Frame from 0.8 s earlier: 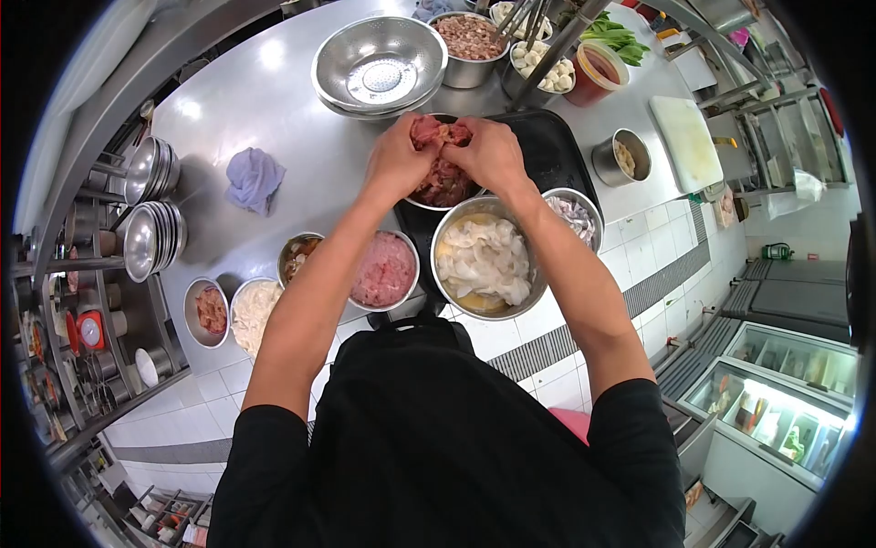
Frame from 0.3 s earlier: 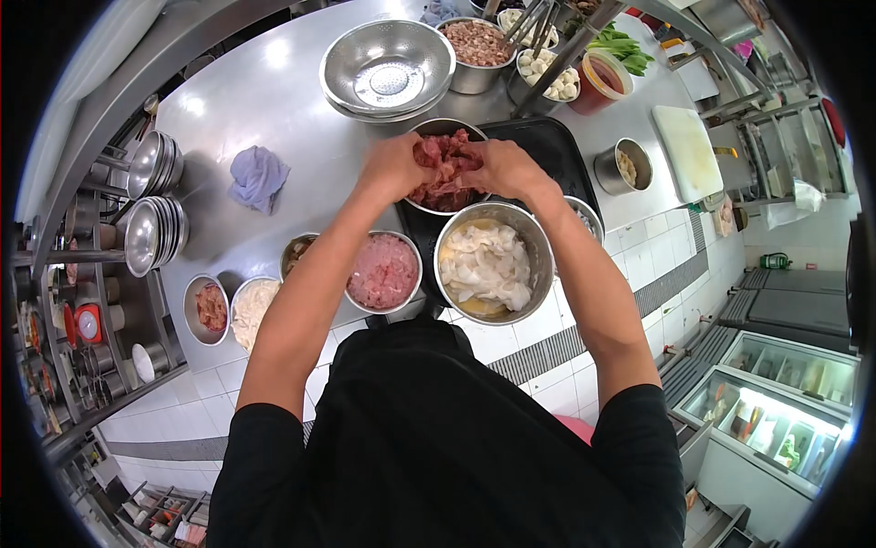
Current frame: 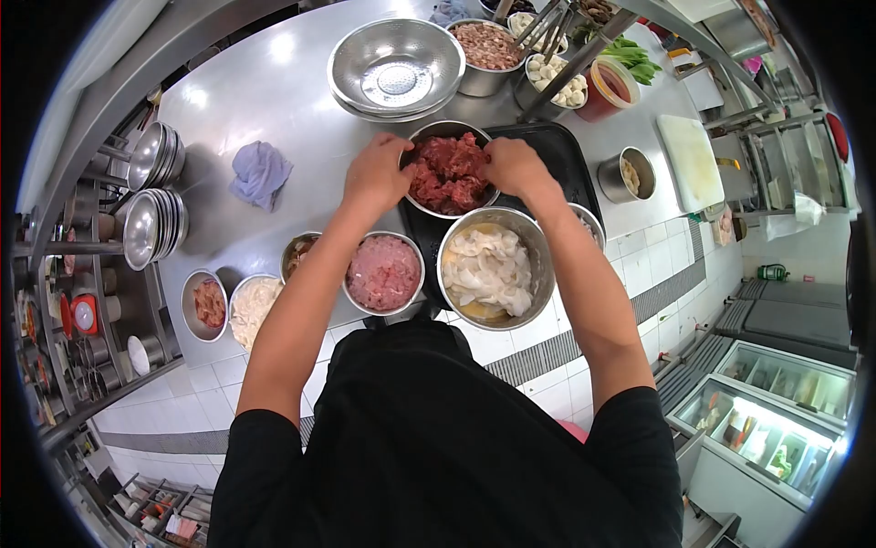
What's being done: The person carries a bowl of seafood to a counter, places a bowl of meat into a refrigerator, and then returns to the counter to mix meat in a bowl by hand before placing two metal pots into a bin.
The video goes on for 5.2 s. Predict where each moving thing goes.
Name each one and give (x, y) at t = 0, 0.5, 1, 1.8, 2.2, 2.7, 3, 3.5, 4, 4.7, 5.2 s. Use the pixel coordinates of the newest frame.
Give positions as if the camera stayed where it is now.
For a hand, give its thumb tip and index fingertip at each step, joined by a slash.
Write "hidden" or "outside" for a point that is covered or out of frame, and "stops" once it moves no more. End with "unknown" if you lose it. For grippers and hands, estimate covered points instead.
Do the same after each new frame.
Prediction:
lavender cloth: (260, 174) (260, 174) (254, 175) (270, 189) (270, 189) (270, 189) (288, 191) (227, 186) (643, 249) (649, 219) hidden
small steel pot of pale seafood: (627, 175) (627, 175) (627, 175) (627, 175) (627, 175) (627, 175) (627, 175) (625, 165) (569, 170) (569, 170) hidden
left hand: (412, 169)/(408, 147) (420, 185)/(410, 153) (269, 179)/(264, 179) (353, 190)/(357, 214) (636, 222)/(629, 215) (249, 184)/(237, 179) (291, 178)/(272, 179) (205, 228)/(199, 205) (628, 277)/(621, 244) (657, 189)/(647, 176) (763, 244)/(761, 240)
right hand: (484, 167)/(485, 159) (475, 178)/(474, 170) (490, 157)/(488, 146) (592, 377)/(597, 377) (580, 430)/(578, 431) (626, 413)/(622, 413) (660, 372)/(655, 375) (640, 173)/(634, 177) (627, 189)/(618, 190) (678, 333)/(675, 338) (686, 350)/(682, 354)

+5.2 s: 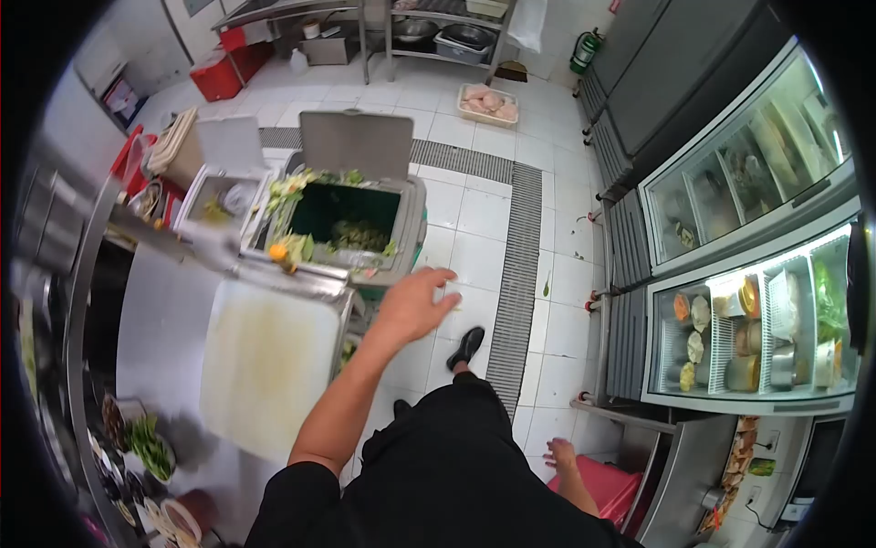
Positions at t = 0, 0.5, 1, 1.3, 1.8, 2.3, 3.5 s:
empty round steel pot: hidden hidden (348, 199) (348, 199) (348, 199) (349, 195) (339, 145)
left hand: (451, 298)/(445, 278) (489, 182)/(478, 181) (498, 83)/(494, 87) (425, 110)/(426, 116) (351, 176)/(349, 184) (338, 201)/(336, 206) (352, 141)/(348, 146)
right hand: (548, 445)/(554, 439) (572, 249)/(572, 247) (552, 157)/(552, 162) (530, 130)/(533, 136) (411, 115)/(412, 120) (356, 178)/(360, 180) (350, 120)/(353, 124)

